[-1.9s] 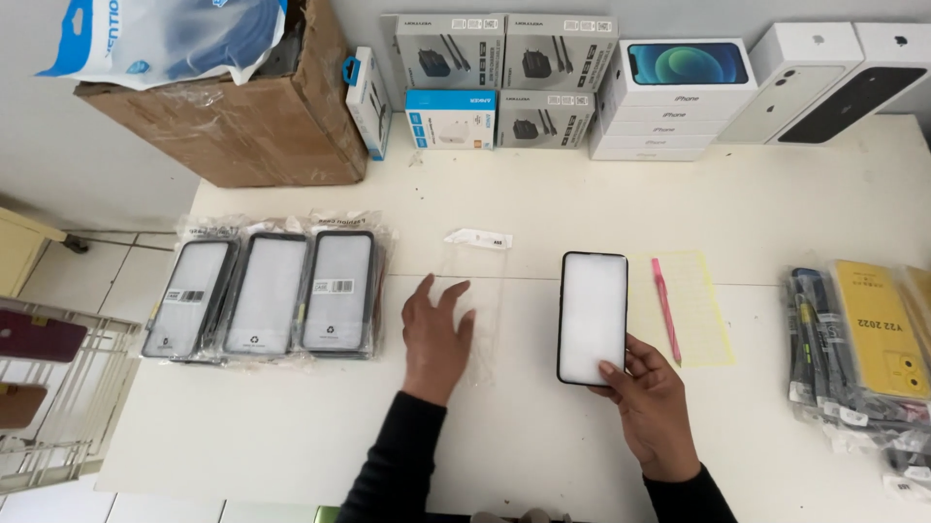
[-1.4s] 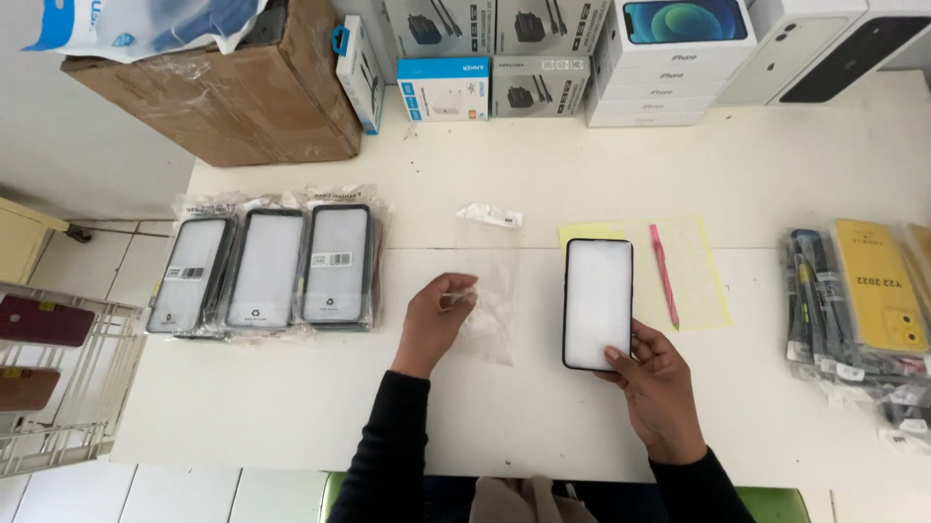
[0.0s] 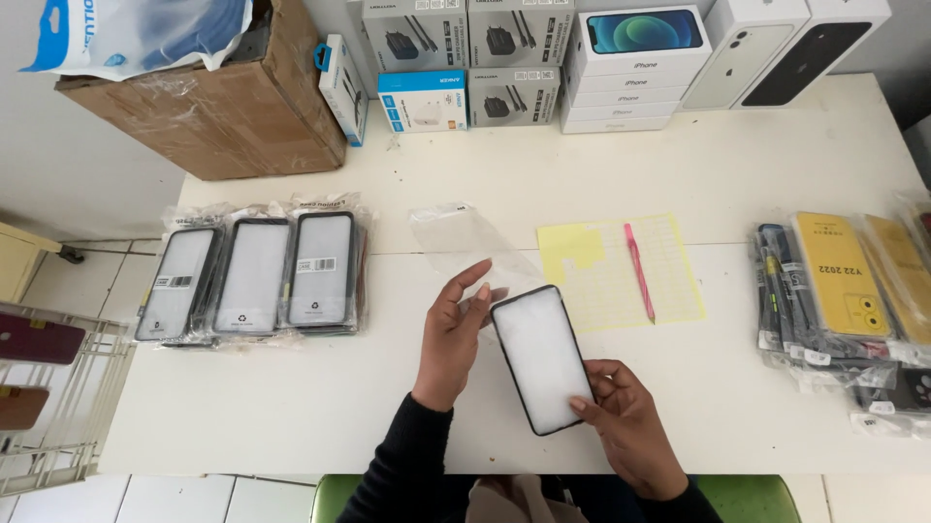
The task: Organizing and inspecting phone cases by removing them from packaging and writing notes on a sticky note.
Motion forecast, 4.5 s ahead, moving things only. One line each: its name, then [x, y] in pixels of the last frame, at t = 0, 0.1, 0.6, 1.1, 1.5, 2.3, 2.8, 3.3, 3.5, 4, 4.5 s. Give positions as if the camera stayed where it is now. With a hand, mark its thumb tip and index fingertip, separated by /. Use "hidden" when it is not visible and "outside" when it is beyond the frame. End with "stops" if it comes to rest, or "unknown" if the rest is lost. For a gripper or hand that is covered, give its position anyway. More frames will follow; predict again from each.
blue Stitch phone case with white inner lining: [543, 359] [540, 363] [550, 375] [551, 346] [534, 321] [552, 287] [552, 298] [557, 274] [564, 281] [540, 285] [570, 289]
clear plastic sleeve with white header: [477, 264] [480, 268] [493, 270] [506, 264] [520, 267] [552, 288] [553, 296] [556, 270] [563, 274] [538, 275] [571, 278]
left hand: [485, 290]/[489, 265] [486, 291]/[492, 264] [499, 303]/[505, 276] [524, 317]/[529, 289] [533, 332]/[540, 306] [553, 357]/[564, 341] [536, 352]/[534, 320] [509, 323]/[523, 318] [495, 312]/[499, 304] [551, 346]/[524, 303] [549, 345]/[524, 301]
right hand: [573, 401]/[582, 369] [571, 404]/[579, 371] [595, 402]/[593, 363] [585, 384]/[592, 353] [562, 400]/[600, 332] [609, 350]/[602, 311] [567, 363]/[569, 333] [602, 323]/[587, 312] [616, 326]/[599, 318] [627, 332]/[624, 308] [592, 344]/[609, 322]

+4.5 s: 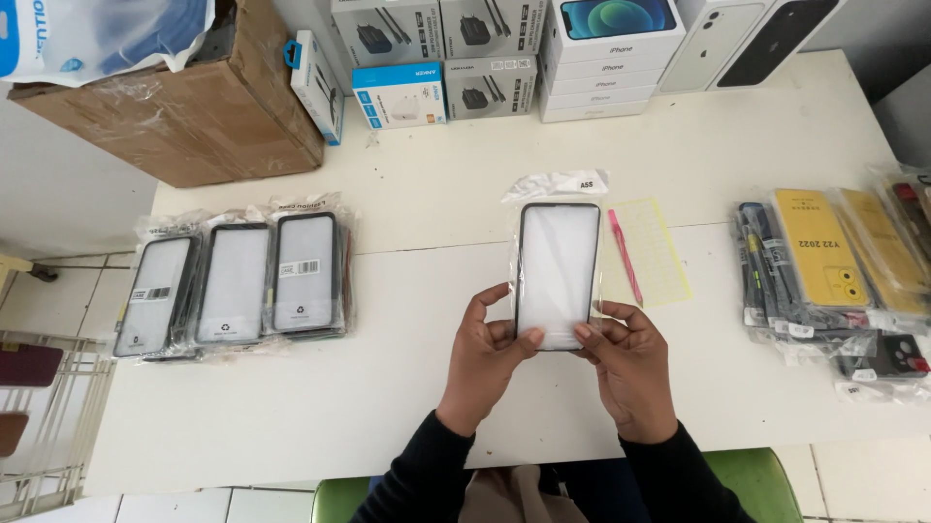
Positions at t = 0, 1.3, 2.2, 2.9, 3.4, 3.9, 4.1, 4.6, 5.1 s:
blue Stitch phone case with white inner lining: [557, 276] [561, 320] [557, 314] [553, 309] [559, 319] [580, 336] [540, 311] [535, 293] [563, 287]
clear plastic sleeve with white header: [557, 264] [562, 309] [555, 302] [553, 297] [559, 307] [583, 324] [540, 299] [535, 292] [558, 276]
left hand: [539, 333]/[512, 291] [552, 372]/[550, 323] [550, 370]/[520, 291] [549, 366]/[517, 290] [553, 371]/[525, 295] [562, 385]/[545, 306] [539, 361]/[505, 290] [515, 333]/[511, 284] [555, 332]/[523, 279]
right hand: [582, 329]/[598, 307] [629, 289]/[644, 256] [606, 325]/[597, 298] [598, 364]/[600, 353] [610, 329]/[605, 293] [668, 237]/[687, 219] [580, 373]/[577, 348] [588, 355]/[576, 331] [571, 346]/[597, 315]

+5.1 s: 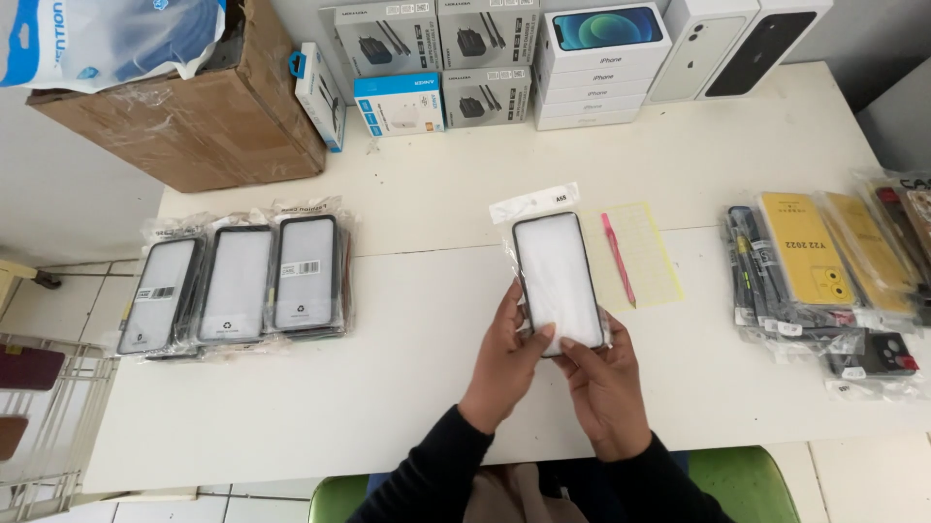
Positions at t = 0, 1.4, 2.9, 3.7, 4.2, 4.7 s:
blue Stitch phone case with white inner lining: [559, 283] [341, 268] [240, 282] [244, 280] stops
clear plastic sleeve with white header: [554, 273] [338, 258] [239, 274] [242, 273] [245, 273] [250, 273]
left hand: [551, 326]/[521, 277] [313, 306]/[296, 272] [204, 316]/[175, 299] [206, 314]/[189, 308] [211, 315]/[193, 312] [229, 322]/[203, 310]
right hand: [567, 341]/[593, 312] [364, 303]/[373, 268] [249, 313]/[268, 266] [249, 311]/[268, 266] [254, 313]/[267, 265] [305, 320]/[298, 276]

